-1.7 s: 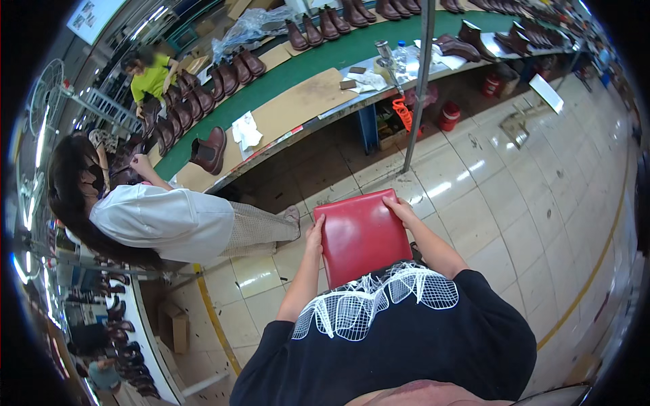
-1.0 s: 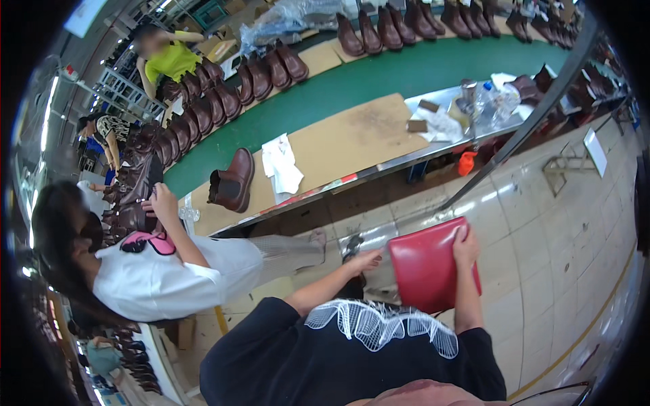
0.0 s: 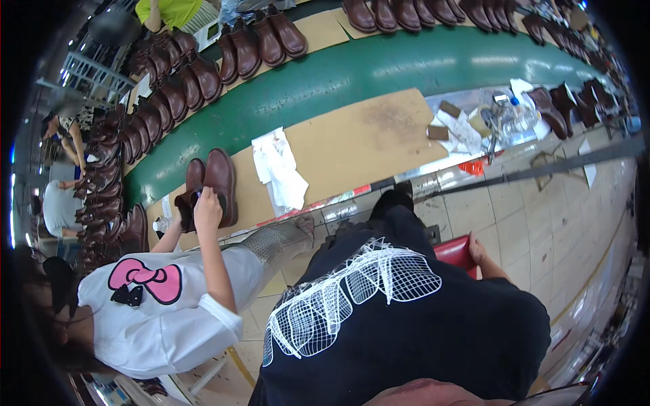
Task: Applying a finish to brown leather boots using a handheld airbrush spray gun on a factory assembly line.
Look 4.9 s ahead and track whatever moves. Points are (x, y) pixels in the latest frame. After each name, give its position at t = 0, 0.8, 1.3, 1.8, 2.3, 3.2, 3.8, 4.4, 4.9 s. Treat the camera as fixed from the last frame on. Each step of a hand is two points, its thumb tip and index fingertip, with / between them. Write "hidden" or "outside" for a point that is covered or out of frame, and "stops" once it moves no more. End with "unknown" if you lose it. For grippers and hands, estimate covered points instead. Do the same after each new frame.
metal spray gun with cup: (497, 124) (497, 124) (497, 124) (497, 124) (497, 124) (497, 124) (493, 119) (533, 87) (524, 80)
left hand: (206, 200)/(201, 194) (327, 270)/(331, 272) (350, 276)/(354, 277) (332, 295)/(335, 296) (318, 272)/(322, 274) (338, 233)/(341, 237) (351, 214)/(350, 213) (350, 186)/(354, 196) (357, 184)/(360, 195)
right hand: (467, 236)/(471, 236) (461, 145)/(459, 155) (454, 129)/(456, 137) (447, 155)/(448, 160) (464, 189)/(465, 195) (476, 192)/(474, 193) (485, 145)/(489, 143) (526, 112)/(529, 107) (520, 109)/(522, 98)

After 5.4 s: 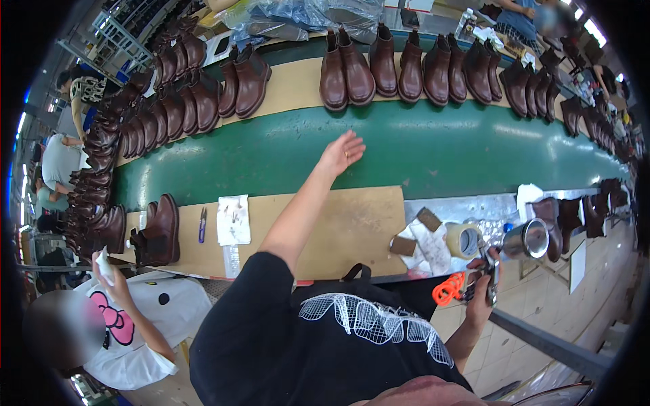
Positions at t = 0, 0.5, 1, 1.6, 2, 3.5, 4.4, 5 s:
metal spray gun with cup: (505, 254) (503, 242) (515, 262) (541, 319) (537, 331) (522, 346) (484, 327) (481, 361)
brown leather boot: (356, 71) (354, 71) (352, 66) (406, 183) (401, 189) (387, 199) (361, 182) (379, 196)
left hand: (349, 131)/(355, 135) (349, 94)/(346, 97) (328, 109)/(328, 111) (369, 158)/(413, 172) (367, 172)/(398, 176) (386, 232)/(377, 199) (358, 216)/(350, 189) (365, 221)/(352, 189)
right hand: (488, 275)/(492, 250) (496, 278)/(492, 247) (507, 283)/(498, 251) (524, 330)/(519, 282) (510, 335)/(497, 276) (498, 326)/(498, 286) (426, 329)/(440, 305) (446, 332)/(453, 308)

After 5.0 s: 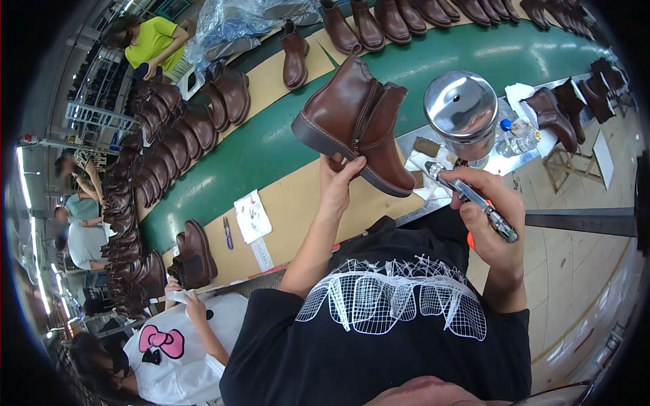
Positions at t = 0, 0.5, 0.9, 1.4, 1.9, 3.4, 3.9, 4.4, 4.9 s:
metal spray gun with cup: (462, 157) (495, 137) (485, 138) (474, 145) (448, 175) (458, 135) (467, 116) (455, 122) (455, 123)
brown leather boot: (355, 124) (362, 129) (357, 146) (338, 157) (338, 158) (349, 103) (328, 70) (312, 37) (320, 42)
left hand: (361, 159)/(341, 138) (351, 157)/(351, 144) (335, 150)/(363, 143) (329, 155)/(372, 154) (328, 156)/(370, 153) (329, 146)/(370, 143) (327, 108)/(353, 101) (331, 67)/(331, 74) (294, 73)/(301, 83)
right hand: (457, 205)/(453, 178) (487, 176)/(479, 154) (478, 179)/(471, 155) (470, 192)/(463, 164) (446, 222)/(444, 195) (459, 169)/(451, 155) (470, 142)/(459, 132) (460, 144)/(449, 136) (457, 144)/(447, 137)

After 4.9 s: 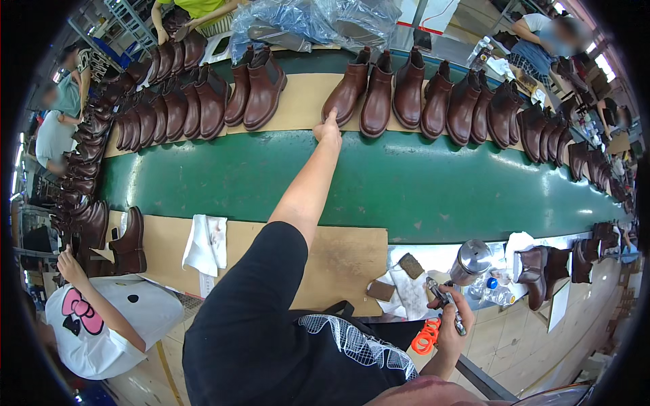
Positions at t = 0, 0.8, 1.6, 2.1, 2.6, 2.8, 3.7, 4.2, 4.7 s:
metal spray gun with cup: (457, 284) (454, 317) (474, 374) (441, 383) (402, 384) (396, 380) (447, 385) (462, 375) (434, 368)
brown leather boot: (346, 91) (306, 213) (349, 263) (350, 265) (343, 266) (337, 268) (339, 287) (328, 286) (317, 285)
left hand: (331, 105)/(331, 118) (279, 204)/(334, 194) (353, 300)/(354, 272) (354, 301)/(355, 268) (354, 304)/(353, 270) (351, 305)/(350, 272) (339, 315)/(343, 272) (308, 281)/(327, 264) (278, 251)/(310, 246)
right hand: (447, 304)/(442, 290) (440, 341)/(437, 323) outside/(455, 368) outside/(424, 378) outside/(389, 386) outside/(384, 387) outside/(430, 381) (440, 395)/(448, 368) (414, 387)/(420, 365)

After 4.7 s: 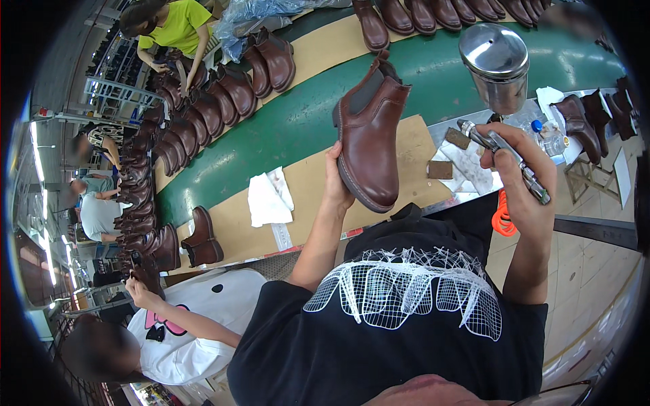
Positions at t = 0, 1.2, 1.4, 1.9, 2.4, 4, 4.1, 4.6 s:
metal spray gun with cup: (496, 120) (478, 157) (466, 169) (496, 150) (483, 165) (486, 165) (491, 153) (493, 151)
left hand: (334, 141)/(362, 135) (343, 152)/(383, 148) (345, 151)/(387, 149) (341, 158)/(384, 154) (341, 159)/(382, 155) (345, 151)/(386, 146) (347, 157)/(379, 144) (347, 165)/(377, 149)
right hand: (494, 151)/(486, 133) (473, 199)/(473, 176) (464, 212)/(463, 186) (487, 197)/(486, 167) (478, 208)/(476, 181) (477, 202)/(474, 179) (483, 198)/(481, 172) (486, 183)/(482, 162)

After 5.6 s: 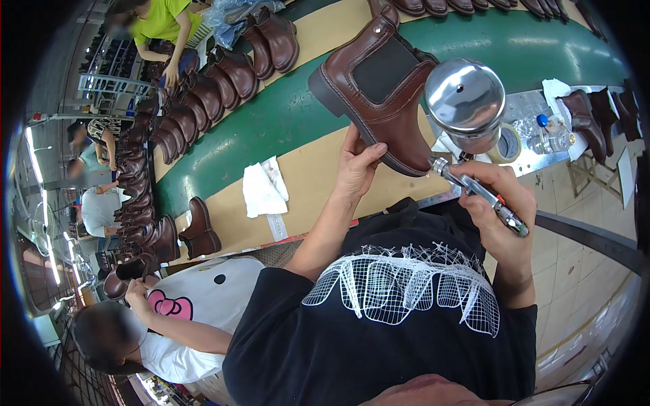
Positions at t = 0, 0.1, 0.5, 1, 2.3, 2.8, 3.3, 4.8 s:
metal spray gun with cup: (467, 154) (475, 141) (501, 119) (501, 111) (490, 132) (508, 154) (495, 121) (453, 169)
brown leather boot: (378, 96) (374, 93) (353, 64) (359, 18) hidden (345, 23) stops
brown leather boot: (281, 41) (281, 41) (281, 41) (281, 41) (294, 53) (360, 103) (362, 113) (359, 112)
left hand: (382, 147)/(371, 114) (376, 140)/(366, 111) (336, 81)/(359, 73) (360, 40)/(365, 47) (272, 83)/(315, 58) (351, 128)/(370, 116) (390, 158)/(374, 134) (377, 150)/(365, 136)
right hand: (462, 202)/(462, 173) (469, 190)/(466, 162) (503, 145)/(491, 133) (501, 131)/(493, 124) (492, 162)/(479, 147) (501, 191)/(492, 166) (488, 175)/(481, 136) (446, 217)/(451, 187)

